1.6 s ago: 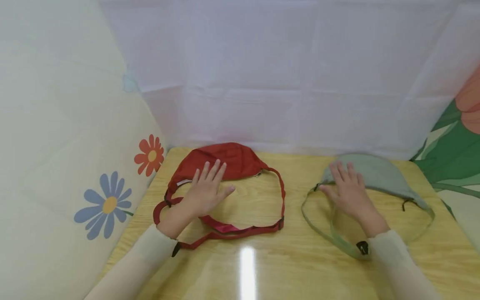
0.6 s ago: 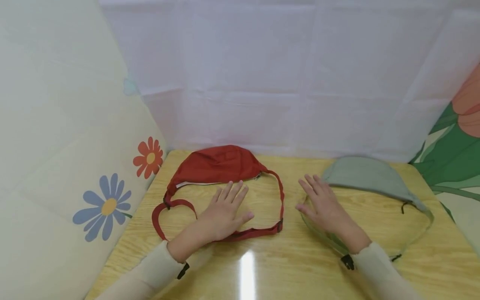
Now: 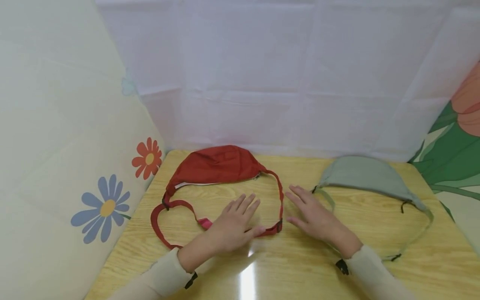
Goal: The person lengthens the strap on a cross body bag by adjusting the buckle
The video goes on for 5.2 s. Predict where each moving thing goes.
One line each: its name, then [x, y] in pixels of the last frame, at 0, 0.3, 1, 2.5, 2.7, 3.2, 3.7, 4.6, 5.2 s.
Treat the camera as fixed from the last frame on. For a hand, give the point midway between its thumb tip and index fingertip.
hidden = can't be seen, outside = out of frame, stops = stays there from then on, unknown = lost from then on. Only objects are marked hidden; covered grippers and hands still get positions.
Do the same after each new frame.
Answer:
left hand: [247, 212] [250, 217] [252, 229] [238, 216] [236, 211] [232, 200] [237, 198] [231, 193] [233, 192]
right hand: [270, 204] [267, 209] [265, 214] [261, 216] [257, 214] [251, 204] [249, 195] [246, 190] [245, 189]

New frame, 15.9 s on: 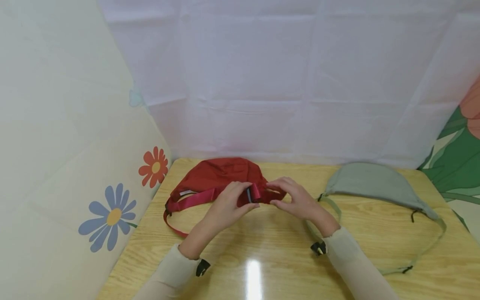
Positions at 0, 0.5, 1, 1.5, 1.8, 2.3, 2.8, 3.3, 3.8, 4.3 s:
right hand: [253, 193] [248, 192] [244, 195] [247, 192] [246, 191] [246, 190] [242, 189] [241, 192] [243, 189] [238, 194]

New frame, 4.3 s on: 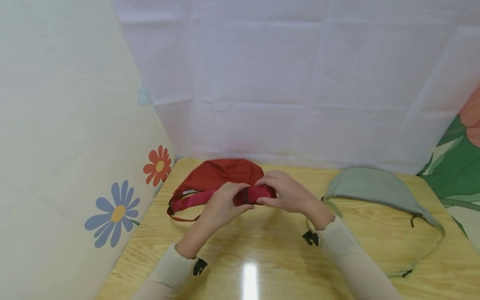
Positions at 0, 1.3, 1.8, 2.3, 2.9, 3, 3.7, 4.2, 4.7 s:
left hand: [236, 196] [223, 189] [222, 186] [218, 187] [217, 191] [216, 192] [217, 190] [223, 186] [222, 185]
right hand: [242, 193] [245, 191] [240, 193] [244, 188] [253, 184] [254, 184] [265, 182] [253, 192] [234, 193]

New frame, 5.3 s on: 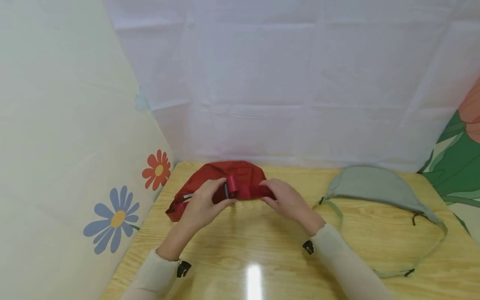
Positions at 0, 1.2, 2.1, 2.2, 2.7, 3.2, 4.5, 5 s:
left hand: [217, 190] [214, 195] [207, 206] [206, 212] [206, 236] [211, 242] [218, 245] [207, 228]
right hand: [244, 192] [262, 189] [265, 191] [265, 194] [262, 212] [265, 218] [267, 214] [249, 220]

